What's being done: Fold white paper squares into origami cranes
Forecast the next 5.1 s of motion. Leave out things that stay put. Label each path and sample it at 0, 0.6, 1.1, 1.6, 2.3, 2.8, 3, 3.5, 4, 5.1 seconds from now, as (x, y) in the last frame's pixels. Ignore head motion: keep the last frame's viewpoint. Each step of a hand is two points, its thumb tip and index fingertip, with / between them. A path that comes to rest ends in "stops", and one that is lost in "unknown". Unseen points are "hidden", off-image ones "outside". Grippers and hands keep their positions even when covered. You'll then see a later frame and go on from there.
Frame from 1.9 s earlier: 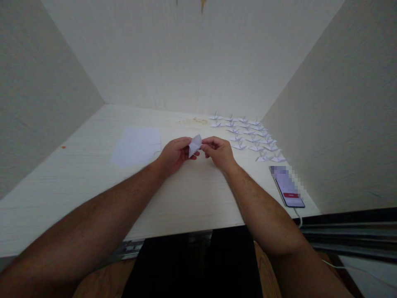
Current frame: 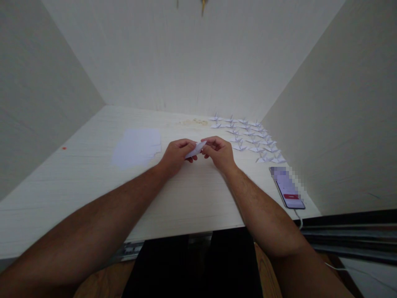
left hand: (198, 144)/(199, 148) (200, 147)/(199, 151) (201, 145)/(201, 146) (202, 150)/(202, 149) (204, 153)/(202, 146) (202, 152)/(201, 145) (203, 149)/(198, 151) stops

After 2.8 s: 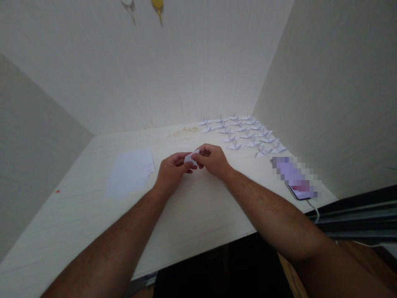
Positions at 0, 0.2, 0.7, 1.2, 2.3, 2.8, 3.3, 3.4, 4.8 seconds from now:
left hand: (196, 162)/(194, 155) (196, 159)/(192, 162) (194, 160)/(190, 163) (194, 161)/(190, 164) (193, 160)/(191, 165) (194, 160)/(195, 160) (194, 163)/(196, 161) (191, 160)/(193, 157) (190, 162)/(187, 158)
right hand: (190, 155)/(196, 157) (190, 156)/(195, 157) (192, 155)/(193, 157) (194, 154)/(196, 157) (197, 151)/(201, 156) (198, 147)/(203, 154) (199, 147)/(201, 146) (198, 147)/(203, 147) (194, 160)/(195, 157)

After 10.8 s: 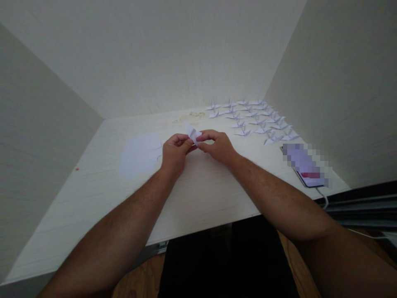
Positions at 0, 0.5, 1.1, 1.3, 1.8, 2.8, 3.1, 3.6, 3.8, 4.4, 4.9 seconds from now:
left hand: (194, 141)/(188, 140) (195, 139)/(191, 137) (197, 141)/(193, 134) (197, 141)/(192, 134) (198, 141)/(189, 128) (200, 144)/(196, 132) (201, 145)/(198, 134) (199, 145)/(200, 134) (202, 147)/(200, 132) (192, 148)/(197, 135) (198, 147)/(200, 137)
right hand: (198, 145)/(198, 141) (198, 145)/(197, 146) (197, 144)/(198, 144) (198, 144)/(197, 140) (198, 144)/(195, 141) (196, 145)/(201, 143) (199, 145)/(201, 145) (201, 144)/(201, 146) (201, 143)/(202, 144) (205, 140)/(205, 141) (200, 140)/(205, 142)

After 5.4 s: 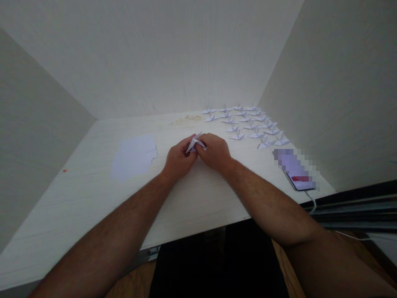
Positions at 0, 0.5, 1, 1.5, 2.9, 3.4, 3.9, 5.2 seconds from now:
left hand: (198, 152)/(198, 135) (194, 150)/(196, 134) (193, 147)/(194, 133) (191, 146)/(192, 131) (197, 148)/(197, 135) (197, 149)/(198, 138) (191, 143)/(193, 143) (188, 141)/(186, 133)

